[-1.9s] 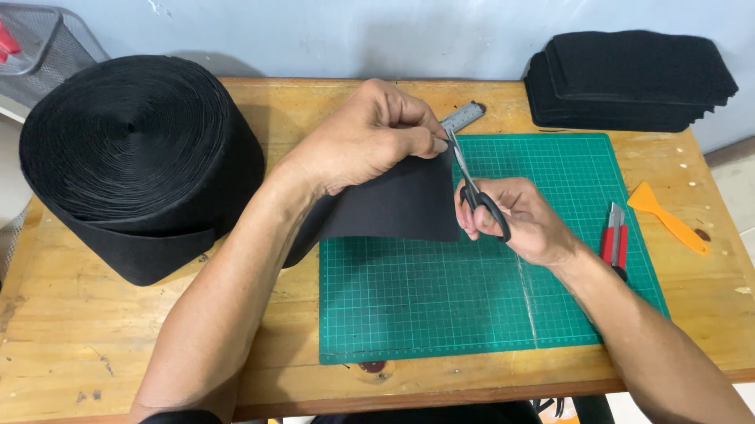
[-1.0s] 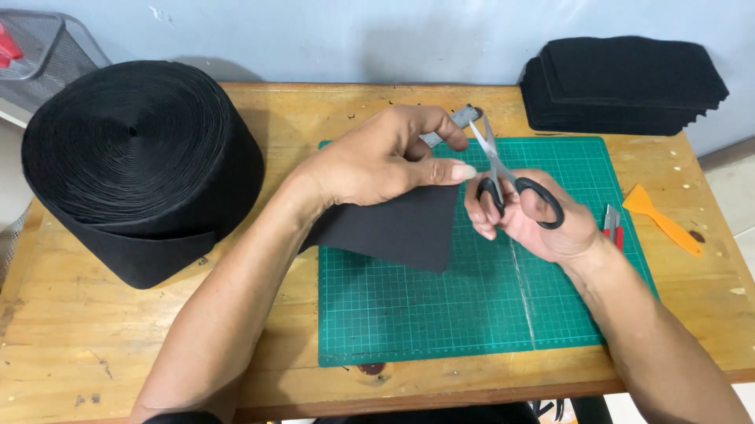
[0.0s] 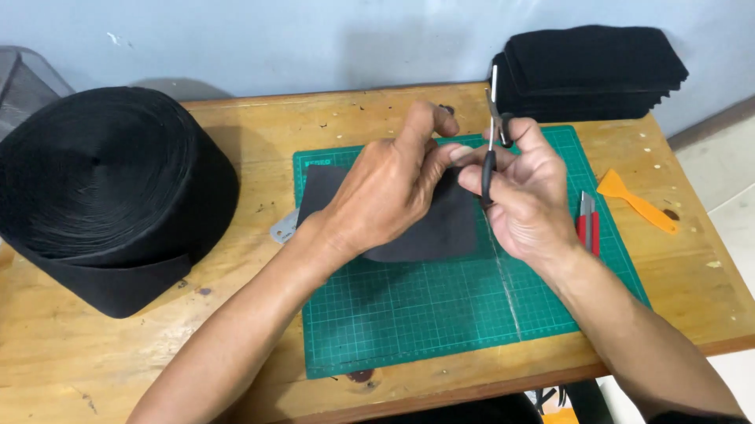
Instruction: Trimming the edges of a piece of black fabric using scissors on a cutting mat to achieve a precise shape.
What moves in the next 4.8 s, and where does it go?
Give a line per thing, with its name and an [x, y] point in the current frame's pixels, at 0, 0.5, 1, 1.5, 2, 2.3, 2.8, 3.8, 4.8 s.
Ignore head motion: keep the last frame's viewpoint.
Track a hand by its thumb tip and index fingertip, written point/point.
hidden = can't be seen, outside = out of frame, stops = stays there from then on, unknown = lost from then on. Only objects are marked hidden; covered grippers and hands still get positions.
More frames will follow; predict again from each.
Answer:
black fabric piece: [413, 230] [401, 229] [385, 247] [376, 245] stops
black-handled scissors: [493, 135] [582, 85] [483, 142] [491, 133] [479, 145] [506, 130] [472, 147] [458, 163] [511, 130]
left hand: [454, 152]/[445, 131] [459, 172]/[447, 148] [461, 196]/[442, 198] [444, 198]/[419, 203] [446, 214]/[422, 211] [449, 215]/[428, 215] [451, 217]/[433, 216] [447, 230]/[416, 213] [451, 223]/[413, 201]
right hand: [468, 175]/[492, 138] [540, 114]/[563, 98] [455, 181]/[494, 144] [462, 170]/[483, 144] [454, 177]/[479, 148] [474, 156]/[500, 133] [454, 185]/[466, 155] [435, 193]/[480, 160] [470, 159]/[487, 143]

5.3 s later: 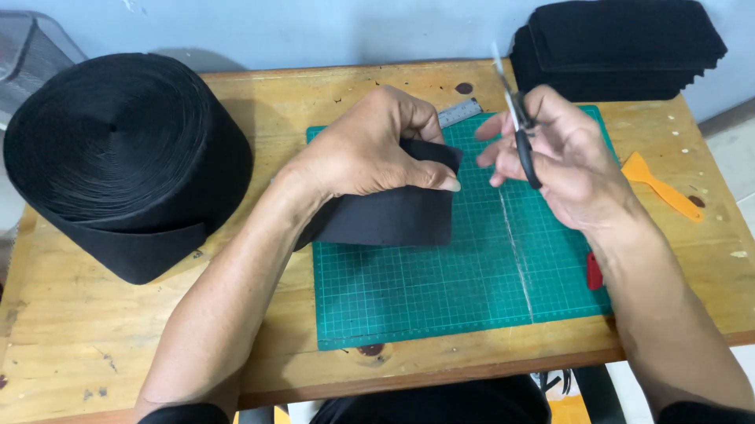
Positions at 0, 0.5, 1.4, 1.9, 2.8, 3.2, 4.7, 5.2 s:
black fabric piece: [380, 212] [365, 215] [363, 220] [394, 184] [407, 176] [405, 177] [380, 159] [386, 171]
black-handled scissors: [517, 121] [497, 184] [486, 192] [487, 153] [481, 156] [482, 159] [485, 157] [482, 164]
left hand: [456, 183]/[417, 161] [437, 200]/[419, 179] [434, 208]/[421, 186] [447, 105]/[422, 125] [441, 95]/[429, 125] [440, 96]/[423, 132] [418, 76]/[407, 96] [430, 99]/[416, 108]
right hand: [501, 163]/[509, 133] [506, 217]/[536, 209] [489, 222]/[526, 217] [475, 187]/[473, 185] [476, 173]/[486, 198] [472, 173]/[481, 198] [481, 179]/[496, 197] [466, 185]/[492, 197]

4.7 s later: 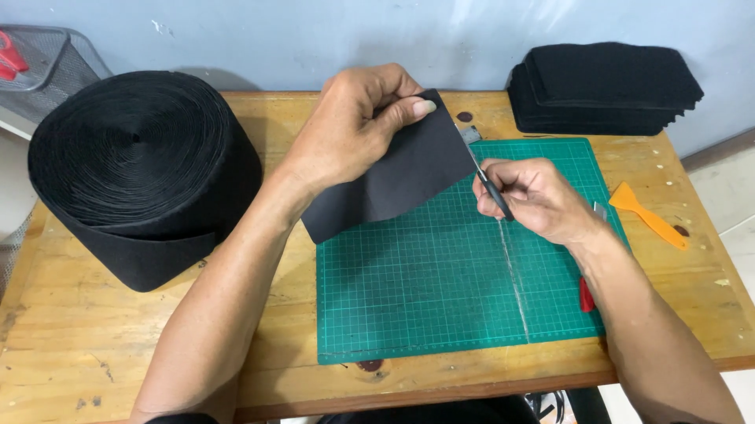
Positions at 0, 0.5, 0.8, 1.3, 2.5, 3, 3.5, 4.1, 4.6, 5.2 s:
black fabric piece: [389, 177] [394, 188] [406, 213] [404, 210] [395, 202] [393, 202] [392, 202] [389, 204] [386, 204] [381, 204]
black-handled scissors: [485, 179] [483, 186] [523, 131] [510, 144] [477, 175] [472, 177] [473, 179] [471, 182] [467, 182] [462, 183]
left hand: [427, 104]/[416, 121] [437, 125]/[423, 132] [461, 162]/[442, 168] [456, 148]/[438, 164] [449, 137]/[459, 140] [446, 139]/[453, 146] [445, 141]/[452, 149] [445, 144]/[451, 155] [439, 147]/[443, 160] [432, 149]/[436, 160]
right hand: [481, 200]/[495, 217] [467, 204]/[491, 217] [494, 171]/[488, 162] [475, 178]/[490, 166] [478, 195]/[444, 179] [472, 198]/[454, 203] [470, 198]/[445, 201] [468, 202]/[445, 204] [467, 203]/[461, 216] [462, 206]/[458, 224]

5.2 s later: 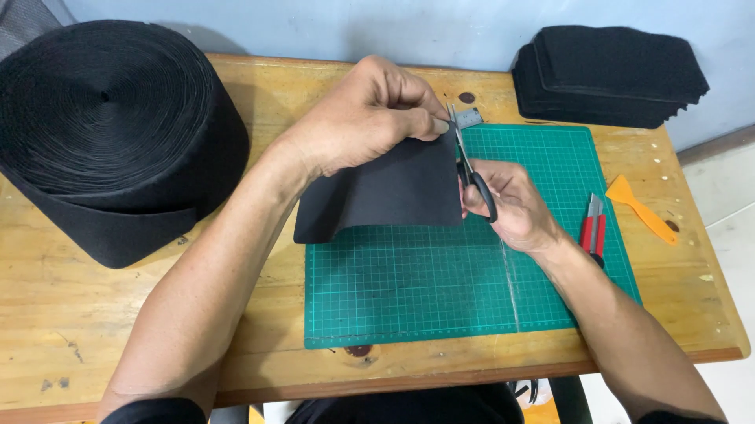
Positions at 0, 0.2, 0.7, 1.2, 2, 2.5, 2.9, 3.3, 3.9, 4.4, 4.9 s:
black fabric piece: [381, 184] [379, 184] [374, 185] [369, 188] [388, 200] [373, 178] [373, 179] [371, 180] stops
black-handled scissors: [467, 166] [465, 166] [465, 172] [468, 174] [495, 136] [476, 163] [472, 165] [469, 167] stops
left hand: [439, 126]/[443, 139] [435, 128]/[444, 139] [433, 134]/[436, 146] [434, 139]/[431, 153] [458, 161]/[451, 170] [438, 127]/[447, 129] [436, 128]/[440, 140] [433, 131]/[425, 146] [429, 131]/[421, 147] [428, 134]/[418, 150] [429, 134]/[426, 150]
right hand: [467, 190]/[459, 209] [465, 192]/[460, 209] [470, 199]/[461, 216] [475, 200]/[476, 221] [472, 173]/[486, 145] [479, 194]/[469, 202] [474, 198]/[468, 205] [470, 199]/[470, 208] [464, 196]/[459, 206] [466, 197]/[462, 208] [463, 199]/[466, 212]

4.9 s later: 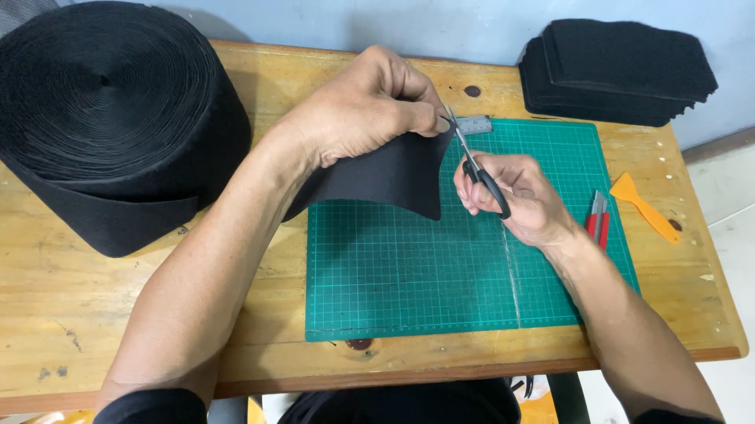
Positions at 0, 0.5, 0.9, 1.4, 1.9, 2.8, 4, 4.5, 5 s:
black fabric piece: [373, 171] [371, 173] [371, 174] [386, 159] [409, 148] [418, 144] [456, 150] [438, 73] [418, 87]
black-handled scissors: [472, 163] [476, 168] [478, 170] [514, 129] [496, 175] [498, 170] [504, 178] stops
left hand: [438, 126]/[435, 142] [439, 132]/[441, 143] [433, 132]/[434, 146] [450, 94]/[428, 112] [449, 48]/[444, 68] [436, 29]/[429, 57] [429, 61]/[399, 140] [440, 63]/[442, 57] [402, 26]/[396, 9]
right hand: [470, 193]/[472, 206] [481, 194]/[481, 213] [476, 196]/[492, 210] [502, 146]/[505, 170] [492, 194]/[510, 192] [498, 193]/[519, 184] [519, 134]/[519, 151] [502, 155]/[499, 115] [471, 174]/[482, 140]

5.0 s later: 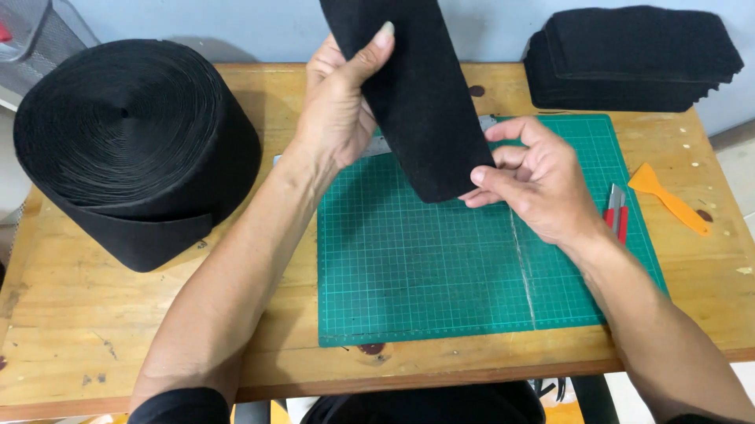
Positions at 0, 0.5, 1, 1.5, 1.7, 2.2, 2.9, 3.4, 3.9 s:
black fabric piece: [413, 94] [410, 174] [419, 157] [509, 45] [527, 37] [508, 48] [484, 55] [489, 67] [488, 68]
left hand: [390, 37]/[385, 21] [359, 140]/[360, 120] [372, 106]/[372, 95] [360, 39]/[379, 35] [371, 46]/[405, 37] [381, 32]/outside [363, 29]/[356, 1] [382, 48]/outside [381, 53]/outside
right hand: [474, 175]/[484, 140] [502, 200]/[505, 194] [472, 198]/[470, 182] [609, 88]/[597, 80] [606, 88]/[685, 52] [618, 73]/[619, 69] [599, 84]/[601, 91] [588, 88]/[613, 51] [583, 87]/[627, 67]

